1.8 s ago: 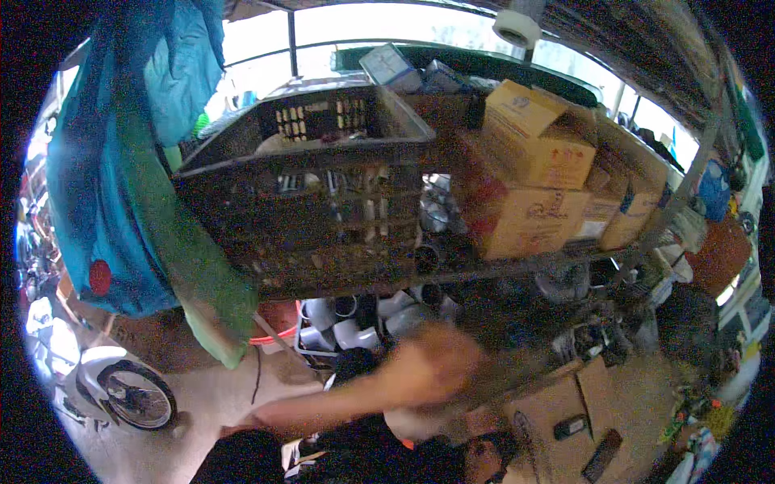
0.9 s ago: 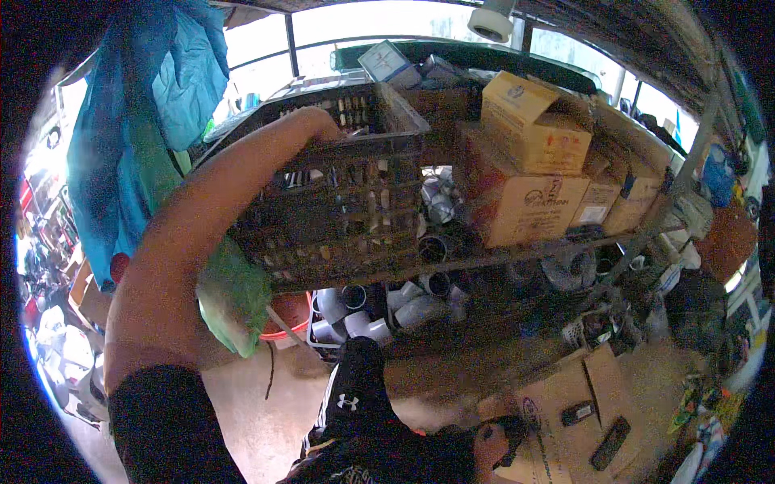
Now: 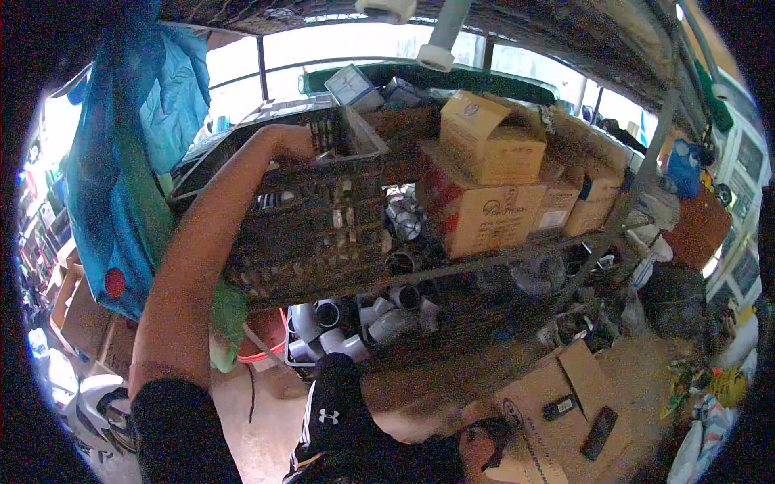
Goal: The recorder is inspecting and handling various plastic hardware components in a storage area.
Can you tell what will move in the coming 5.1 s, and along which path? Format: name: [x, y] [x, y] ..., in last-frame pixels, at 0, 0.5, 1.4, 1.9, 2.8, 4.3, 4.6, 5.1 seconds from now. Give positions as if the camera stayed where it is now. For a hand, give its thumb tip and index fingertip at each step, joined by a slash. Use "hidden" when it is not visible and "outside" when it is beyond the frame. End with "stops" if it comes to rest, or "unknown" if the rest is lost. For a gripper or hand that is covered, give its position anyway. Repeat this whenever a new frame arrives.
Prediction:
grey slotted foot valve strainer: hidden [265, 101] [409, 355] [401, 356] [412, 372] [413, 381] [402, 388] [430, 344]
grey plastic valve socket cap: hidden [316, 106] [465, 354] [451, 330] hidden hidden [477, 364] [415, 384]
dark cleaning rag: [494, 434] [487, 435] [508, 329] [468, 341] [456, 342] [470, 344] [426, 361] [429, 385]
left hand: [311, 166]/[308, 162] [275, 97]/[254, 83] [420, 380]/[416, 340] [418, 375]/[404, 344] [423, 388]/[415, 355] [421, 402]/[408, 373] [420, 400]/[407, 372] [415, 365]/[419, 344]
right hand: [465, 434]/[476, 433] [472, 446]/[489, 438] [493, 347]/[508, 332] [418, 380]/[424, 350] [447, 355]/[449, 352] [440, 362]/[443, 364] [433, 368]/[437, 368] [445, 377]/[447, 361]

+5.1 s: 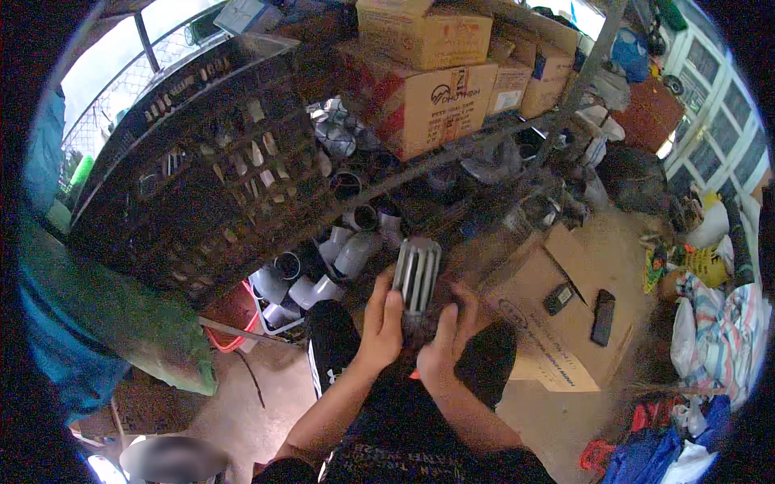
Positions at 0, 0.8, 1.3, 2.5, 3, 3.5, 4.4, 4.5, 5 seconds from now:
grey slotted foot valve strainer: [417, 273] [426, 309] [413, 286] [420, 288] [430, 305] [458, 329] [389, 275] [408, 283] [406, 288]
grey plastic valve socket cap: [415, 327] hidden hidden [401, 370] [418, 352] [422, 368] [412, 352] [411, 350] [397, 350]
dark cleaning rag: [434, 324] [441, 338] [430, 309] [426, 322] [486, 269] [508, 259] [402, 333] [439, 284] [473, 274]
left hand: [408, 303]/[403, 276] [417, 325]/[420, 316] [403, 316]/[407, 301] [392, 307]/[410, 301] [399, 291]/[431, 307] [435, 318]/[459, 335] [369, 283]/[397, 281] [381, 288]/[408, 289] [377, 287]/[417, 289]
right hand: [450, 310]/[444, 289] [435, 262]/[444, 265] [410, 319]/[447, 281] [419, 329]/[444, 301] [480, 268]/[506, 257] [534, 237]/[528, 231] [393, 341]/[419, 329] [406, 313]/[434, 307] [488, 260]/[494, 247]

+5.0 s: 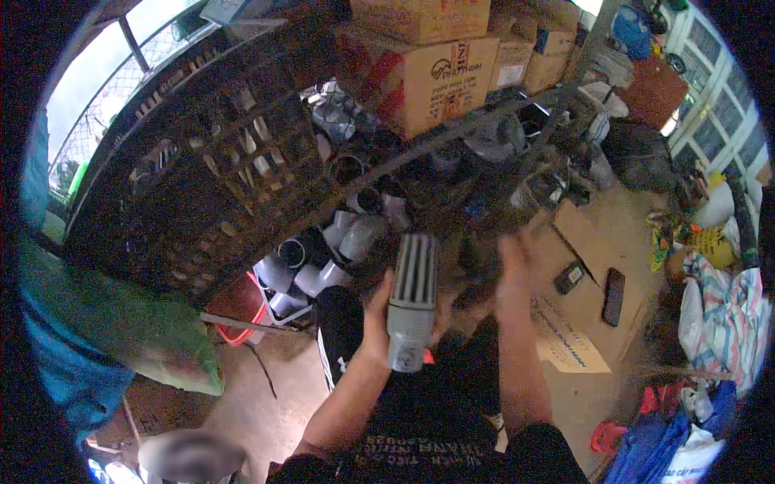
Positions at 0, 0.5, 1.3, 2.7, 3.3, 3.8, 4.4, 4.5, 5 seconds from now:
grey slotted foot valve strainer: [417, 271] [433, 292] [406, 271] [393, 265] [424, 243] [414, 264] [404, 264] [408, 262] [402, 251]
grey plastic valve socket cap: [409, 338] [424, 347] [405, 329] [414, 308] [435, 290] [434, 302] [427, 305] [430, 301] [425, 296]
dark cleaning rag: [487, 254] [464, 250] [435, 261] [438, 310] [459, 302] [457, 309] [453, 310] [455, 309] [451, 300]
left hand: [386, 271]/[429, 272] [403, 281]/[426, 277] [385, 266]/[406, 263] [389, 267]/[394, 239] [400, 295]/[400, 253] [427, 315]/[420, 246] [426, 302]/[428, 252] [419, 299]/[421, 256] [413, 288]/[416, 246]
right hand: [503, 240]/[507, 225] [427, 288]/[458, 265] [417, 280]/[448, 246] [411, 337]/[439, 290] [430, 318]/[465, 281] [430, 325]/[458, 286] [427, 332]/[451, 283] [431, 328]/[455, 283] [423, 324]/[450, 273]

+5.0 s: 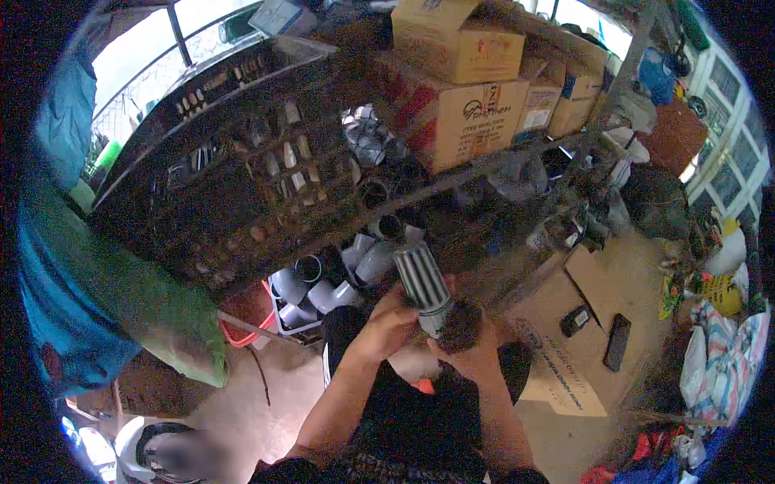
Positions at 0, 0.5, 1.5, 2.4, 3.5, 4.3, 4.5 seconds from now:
grey slotted foot valve strainer: [420, 276] [423, 280] [422, 288] [398, 299] [390, 301] [403, 296] [406, 293]
grey plastic valve socket cap: [436, 321] [442, 322] [441, 329] [423, 346] [412, 351] [421, 338] [427, 338]
dark cleaning rag: [460, 327] [463, 330] [467, 338] [452, 350] [441, 355] [451, 342] [458, 345]
left hand: [427, 310]/[433, 272] [433, 320]/[437, 282] [421, 332]/[435, 287] [415, 338]/[441, 276] [412, 344]/[418, 279] [380, 323]/[404, 280] [399, 333]/[401, 287]
right hand: [431, 347]/[462, 302] [440, 348]/[467, 309] [441, 354]/[468, 311] [431, 372]/[448, 325] [419, 378]/[434, 327] [426, 367]/[443, 325] [428, 367]/[447, 321]

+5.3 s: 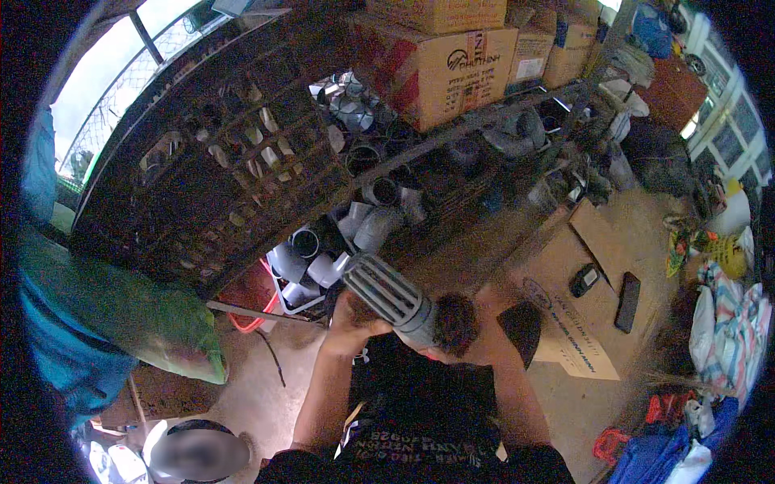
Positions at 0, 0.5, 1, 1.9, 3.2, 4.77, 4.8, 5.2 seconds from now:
grey slotted foot valve strainer: [381, 289] [374, 286] [364, 266] [377, 271] [383, 269] [393, 279] [393, 279] [414, 276]
grey plastic valve socket cap: [420, 329] [430, 304] [427, 307] hidden hidden hidden hidden [634, 267]
dark cleaning rag: [455, 323] [463, 308] [459, 319] [586, 277] [616, 240] [620, 251] [623, 254] [544, 281]
left hand: [386, 327]/[386, 270] [389, 310]/[386, 261] [375, 282]/[388, 255] [387, 287]/[402, 261] [375, 286]/[406, 258] [403, 299]/[415, 268] [403, 299]/[414, 268] [428, 297]/[411, 257]
right hand: [431, 356]/[441, 303] [436, 342]/[450, 290] [435, 348]/[451, 293] [578, 288]/[599, 267] [596, 248]/[615, 230] [602, 254]/[621, 247] [607, 254]/[626, 249] [537, 291]/[544, 274]

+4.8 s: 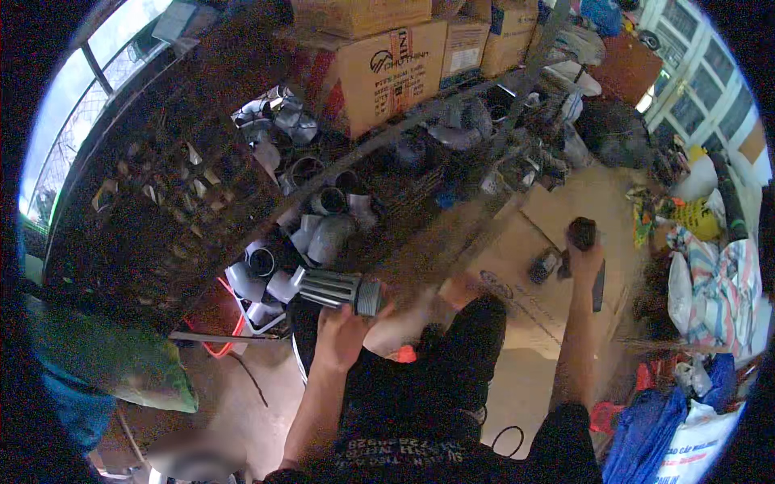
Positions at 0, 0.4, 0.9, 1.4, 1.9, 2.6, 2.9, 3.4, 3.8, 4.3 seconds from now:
grey slotted foot valve strainer: [335, 290] [356, 285] [329, 292] [348, 297] [341, 296] [337, 307] [343, 298] [355, 299] [344, 303] [339, 296]
dark cleaning rag: [582, 234] [498, 272] [378, 315] [401, 313] [395, 319] [397, 336] [389, 329] [390, 332] [403, 350] [436, 332]
left hand: [347, 310]/[356, 277] [370, 305]/[352, 266] [355, 319]/[342, 287] [351, 311]/[357, 287] [338, 309]/[350, 287] [347, 330]/[333, 285] [344, 311]/[353, 289] [343, 306]/[361, 287] [361, 330]/[340, 289] [353, 315]/[334, 280]
right hand: [565, 236]/[585, 228] [491, 283]/[497, 265] [379, 298]/[385, 265] [382, 311]/[398, 276] [388, 319]/[398, 291] [386, 335]/[395, 321] [394, 340]/[391, 329] [400, 338]/[399, 316] [390, 326]/[402, 312] [437, 305]/[440, 288]

